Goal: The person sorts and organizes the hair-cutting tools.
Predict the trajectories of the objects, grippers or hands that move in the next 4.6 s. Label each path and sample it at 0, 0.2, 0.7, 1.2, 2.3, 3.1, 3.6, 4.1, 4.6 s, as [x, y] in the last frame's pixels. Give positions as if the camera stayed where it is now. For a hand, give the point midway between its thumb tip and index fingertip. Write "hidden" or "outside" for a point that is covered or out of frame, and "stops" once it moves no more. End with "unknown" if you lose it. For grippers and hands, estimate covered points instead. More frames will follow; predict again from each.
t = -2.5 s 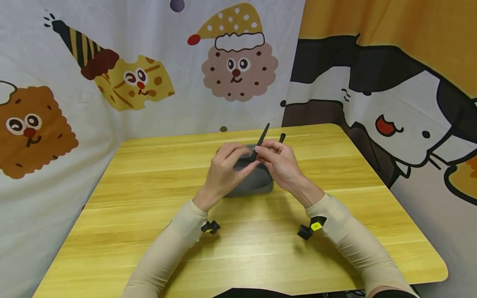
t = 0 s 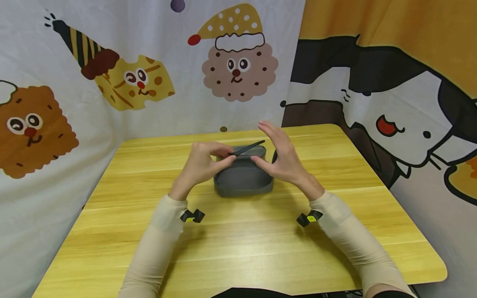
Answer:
right hand: [257, 142] [255, 144] [254, 147] [254, 152] [256, 155] [257, 154] [257, 156] stops

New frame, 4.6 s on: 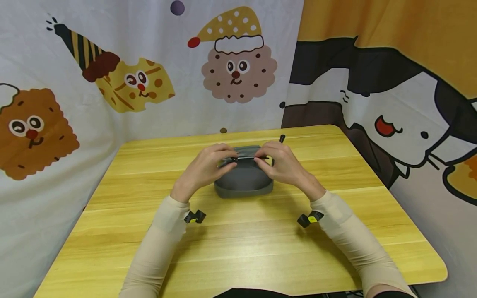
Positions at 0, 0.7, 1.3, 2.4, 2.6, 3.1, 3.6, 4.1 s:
long black hair clip: [245, 159] [244, 161] [242, 162] [240, 159] [240, 160] [239, 161] [239, 165] [241, 168]
left hand: [239, 162] [238, 165] [236, 164] [229, 163] [229, 163] [230, 165] [231, 167] [235, 170]
right hand: [255, 160] [254, 161] [251, 157] [258, 146] [260, 147] [263, 153] [266, 162] [267, 165]

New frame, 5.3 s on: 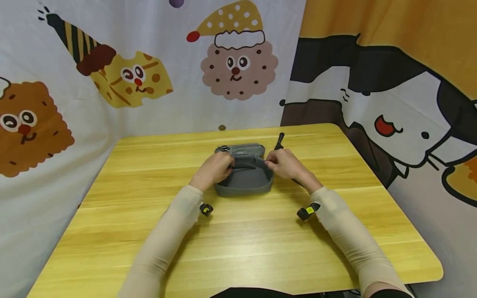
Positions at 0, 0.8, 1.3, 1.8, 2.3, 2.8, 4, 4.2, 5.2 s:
left hand: [233, 169] [232, 168] [233, 166] [237, 170] [241, 161] [236, 165] [228, 173] stops

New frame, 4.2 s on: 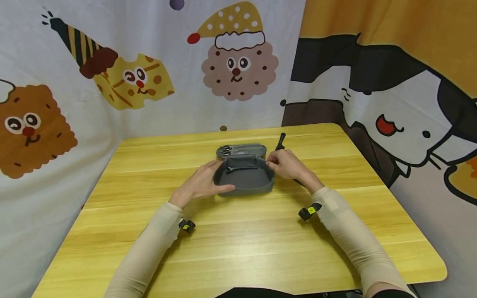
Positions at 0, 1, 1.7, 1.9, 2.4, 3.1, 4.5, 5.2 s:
right hand: [267, 164] [265, 161] [265, 151] [266, 150] [270, 151] [285, 161] [299, 182] [297, 180]

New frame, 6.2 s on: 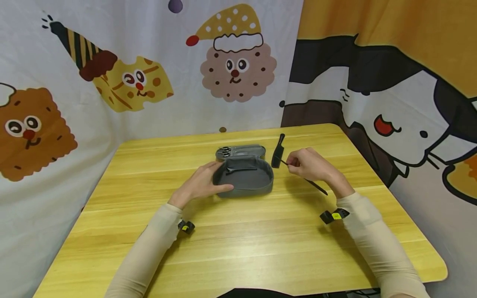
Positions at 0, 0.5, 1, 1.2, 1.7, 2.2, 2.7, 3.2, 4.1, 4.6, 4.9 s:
black tail comb: [301, 175] [287, 168] [276, 167] [273, 167] [270, 167] [269, 168] [267, 173] [266, 174] [261, 172] [254, 168] [249, 165]
right hand: [289, 167] [276, 161] [265, 159] [262, 160] [259, 161] [257, 162] [254, 165] [253, 168] [251, 167] [249, 160] [253, 155]

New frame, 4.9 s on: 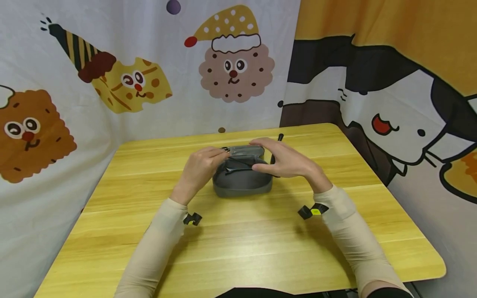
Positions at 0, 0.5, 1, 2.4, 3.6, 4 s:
black tail comb: [247, 165] [237, 162] [233, 159] [231, 164] [235, 173] [236, 175]
left hand: [229, 156] [218, 155] [213, 155] [213, 162] [220, 170] [222, 172]
right hand: [252, 155] [260, 151] [267, 153] [269, 169] stops

